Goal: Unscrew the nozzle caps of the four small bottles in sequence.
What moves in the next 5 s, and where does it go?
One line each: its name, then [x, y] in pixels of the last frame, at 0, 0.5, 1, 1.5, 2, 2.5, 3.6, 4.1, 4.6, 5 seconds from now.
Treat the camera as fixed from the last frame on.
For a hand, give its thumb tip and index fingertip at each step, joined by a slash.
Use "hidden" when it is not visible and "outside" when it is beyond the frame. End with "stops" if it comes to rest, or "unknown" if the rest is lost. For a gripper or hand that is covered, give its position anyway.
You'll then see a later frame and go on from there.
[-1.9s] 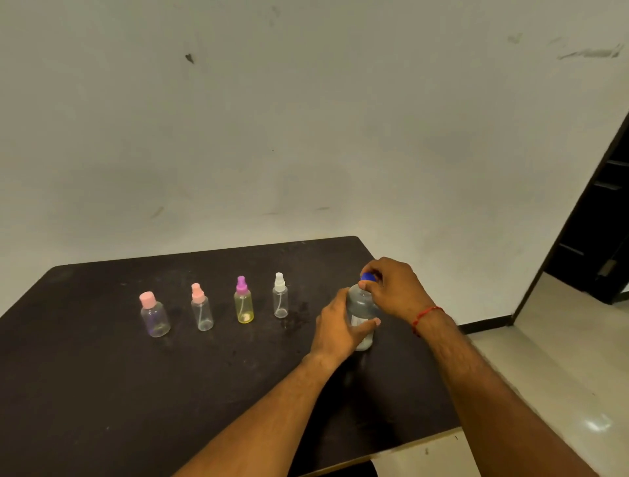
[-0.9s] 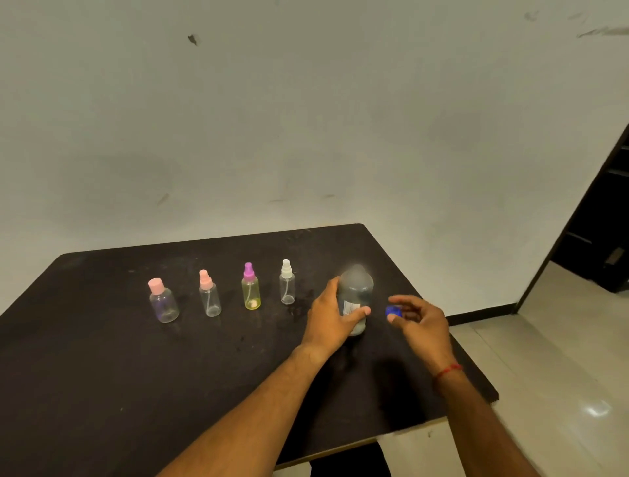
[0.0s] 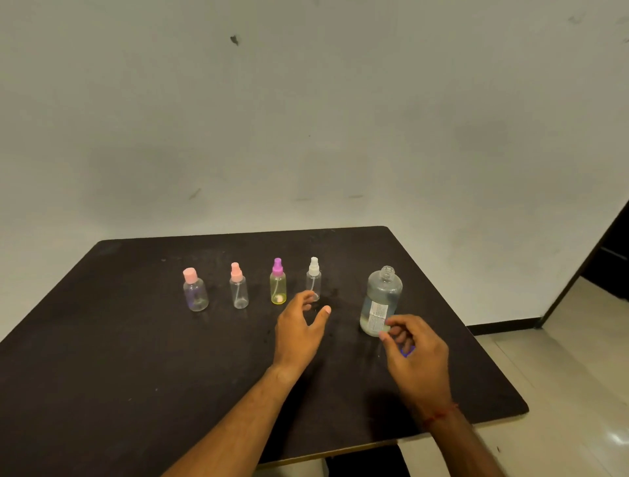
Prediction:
small clear bottle: [313, 284] [313, 284] [304, 288] [300, 288] [306, 299] [308, 305] [310, 298] [310, 295] stops
left hand: [328, 307]/[316, 292] [295, 301]/[285, 287] [291, 295]/[281, 280] [311, 292]/[301, 280] [314, 299]/[312, 290] [316, 304]/[319, 290] [318, 297]/[319, 279] [316, 295]/[318, 277] [321, 293]/[318, 270] [319, 293]/[319, 277]
right hand: [380, 337]/[386, 324] [308, 265]/[319, 253] [300, 267]/[309, 267] [293, 268]/[302, 272] [298, 274]/[308, 276] [305, 282]/[309, 282] [315, 280]/[308, 275] [312, 276]/[310, 274] [305, 271]/[316, 268] [310, 281]/[299, 267]

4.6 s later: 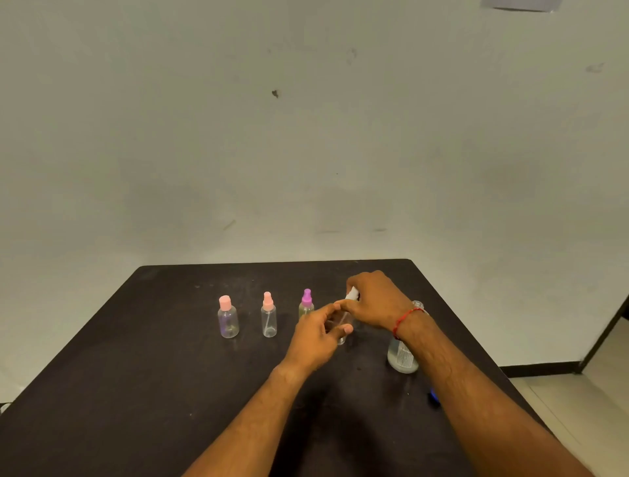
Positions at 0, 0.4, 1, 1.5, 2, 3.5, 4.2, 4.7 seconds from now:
small clear bottle: [343, 324] [343, 323] [348, 317] [350, 303] [351, 303] [341, 302] stops
white spray nozzle: [352, 294] [351, 296] [355, 288] [380, 270] [377, 275] [336, 323] [332, 323] [329, 324]
left hand: [351, 325]/[347, 303] [349, 326]/[349, 309] [354, 321]/[350, 307] [353, 316]/[346, 306] [357, 319]/[349, 309] [302, 328]/[300, 324] [307, 313]/[314, 308] [311, 312]/[313, 307]
right hand: [337, 303]/[347, 301] [342, 313]/[331, 299] [343, 297]/[350, 296] [378, 280]/[371, 269] [371, 277]/[380, 277] [332, 325]/[344, 324] [297, 300]/[304, 300] [304, 297]/[309, 300]

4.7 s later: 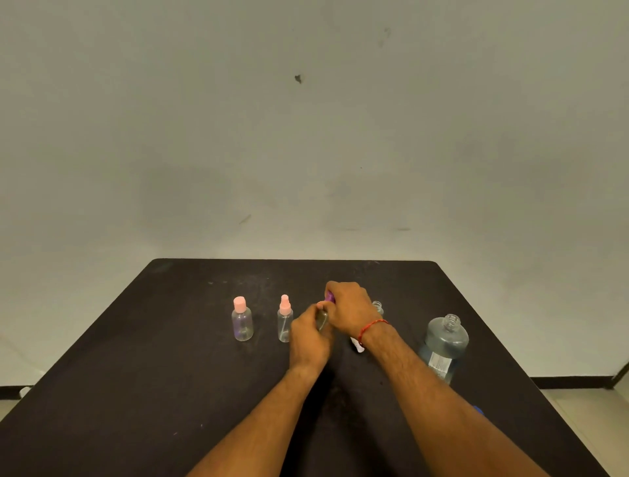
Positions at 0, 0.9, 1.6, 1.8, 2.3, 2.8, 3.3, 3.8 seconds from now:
small yellow bottle: [322, 320] [328, 317] [328, 314] [330, 310] [335, 318] [324, 327] stops
purple spray nozzle: [329, 297] [334, 298] [359, 284] [375, 292] [373, 320] [345, 345] [322, 341] [320, 339]
left hand: [331, 318]/[334, 313] [338, 319]/[336, 313] [339, 317]/[329, 304] [340, 314]/[329, 305] [343, 322]/[331, 311] [308, 332]/[307, 319] [278, 340]/[281, 333] [275, 339]/[275, 333]
right hand: [324, 302]/[329, 305] [332, 312]/[327, 305] [357, 289]/[350, 281] [370, 293]/[366, 290] [366, 318]/[374, 319] [338, 344]/[346, 345] [320, 338]/[323, 345] [320, 335]/[329, 347]

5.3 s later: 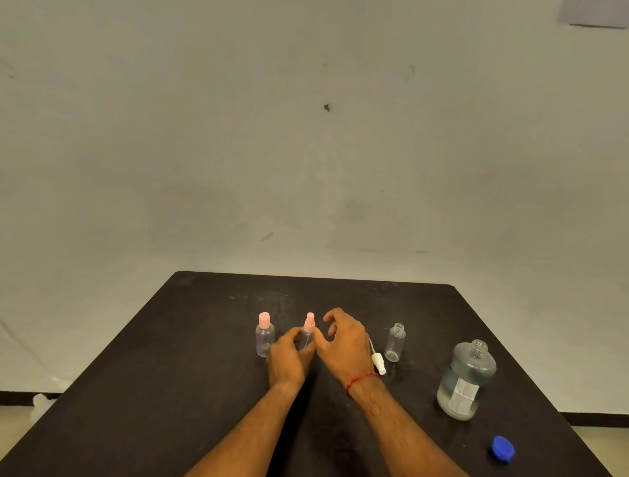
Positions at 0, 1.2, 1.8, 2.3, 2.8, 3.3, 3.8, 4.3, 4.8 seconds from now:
pink spray nozzle: [310, 322] [313, 313] [316, 311] [330, 293] [353, 306] [345, 329] [301, 365] [299, 356] [299, 357]
left hand: [316, 340]/[312, 335] [318, 335]/[315, 330] [322, 337]/[315, 326] [320, 339]/[309, 328] [321, 337]/[311, 325] [312, 346]/[301, 326] [262, 363]/[267, 348] [259, 359]/[259, 348] [261, 346]/[247, 334]
right hand: [313, 324]/[324, 322] [307, 318]/[297, 303] [313, 316]/[311, 313] [332, 292]/[325, 290] [349, 308]/[348, 303] [339, 329]/[343, 325] [300, 362]/[305, 367] [294, 352]/[304, 352] [292, 360]/[305, 364]

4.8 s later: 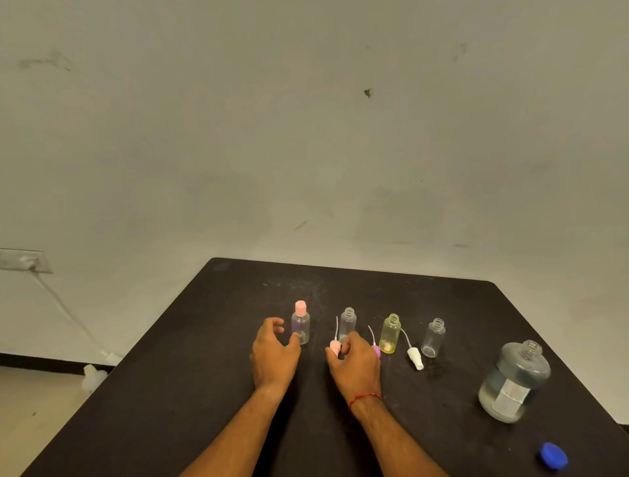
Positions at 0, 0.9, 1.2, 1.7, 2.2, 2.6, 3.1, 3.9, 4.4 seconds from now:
pink cap: [300, 308] [304, 306] [307, 304] [307, 305] [308, 305] [310, 305] [312, 304] [343, 327] [314, 336]
left hand: [297, 333]/[284, 321] [314, 324]/[301, 311] [314, 322]/[304, 309] [312, 330]/[303, 314] [315, 330]/[311, 320] [315, 332]/[310, 317] [317, 333]/[309, 316] [315, 326]/[299, 310] [280, 330]/[270, 298]
right hand: [327, 350]/[341, 354] [330, 338]/[341, 343] [312, 307]/[325, 302] [305, 308]/[308, 312] [299, 313]/[304, 302] [300, 311]/[305, 305] [312, 311]/[304, 304] [341, 330]/[347, 317] [312, 337]/[314, 326]

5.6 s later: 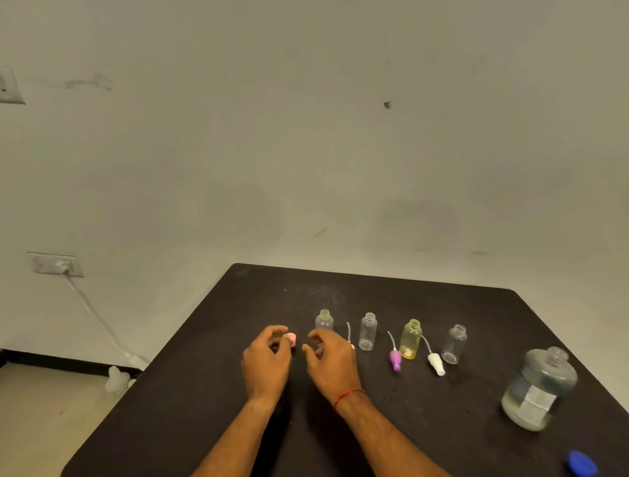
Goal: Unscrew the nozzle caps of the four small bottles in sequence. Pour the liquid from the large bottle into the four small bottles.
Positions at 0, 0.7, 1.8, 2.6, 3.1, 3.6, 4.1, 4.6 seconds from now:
large clear labelled bottle: [539, 389] [539, 389] [544, 386] [518, 340] [508, 329] [513, 321] [516, 318] [517, 314]
small clear bottle: [454, 344] [454, 344] [460, 339] [459, 323] stops
left hand: [288, 338]/[289, 330] [401, 360]/[404, 353] [472, 344]/[458, 332] [472, 328]/[463, 312] [474, 331]/[468, 314] stops
right hand: [305, 346]/[308, 339] [446, 374]/[452, 367] [516, 389]/[551, 365] [498, 356]/[517, 317] [496, 353]/[507, 307] [510, 345]/[508, 296] [517, 343]/[511, 290] [520, 337]/[508, 286]

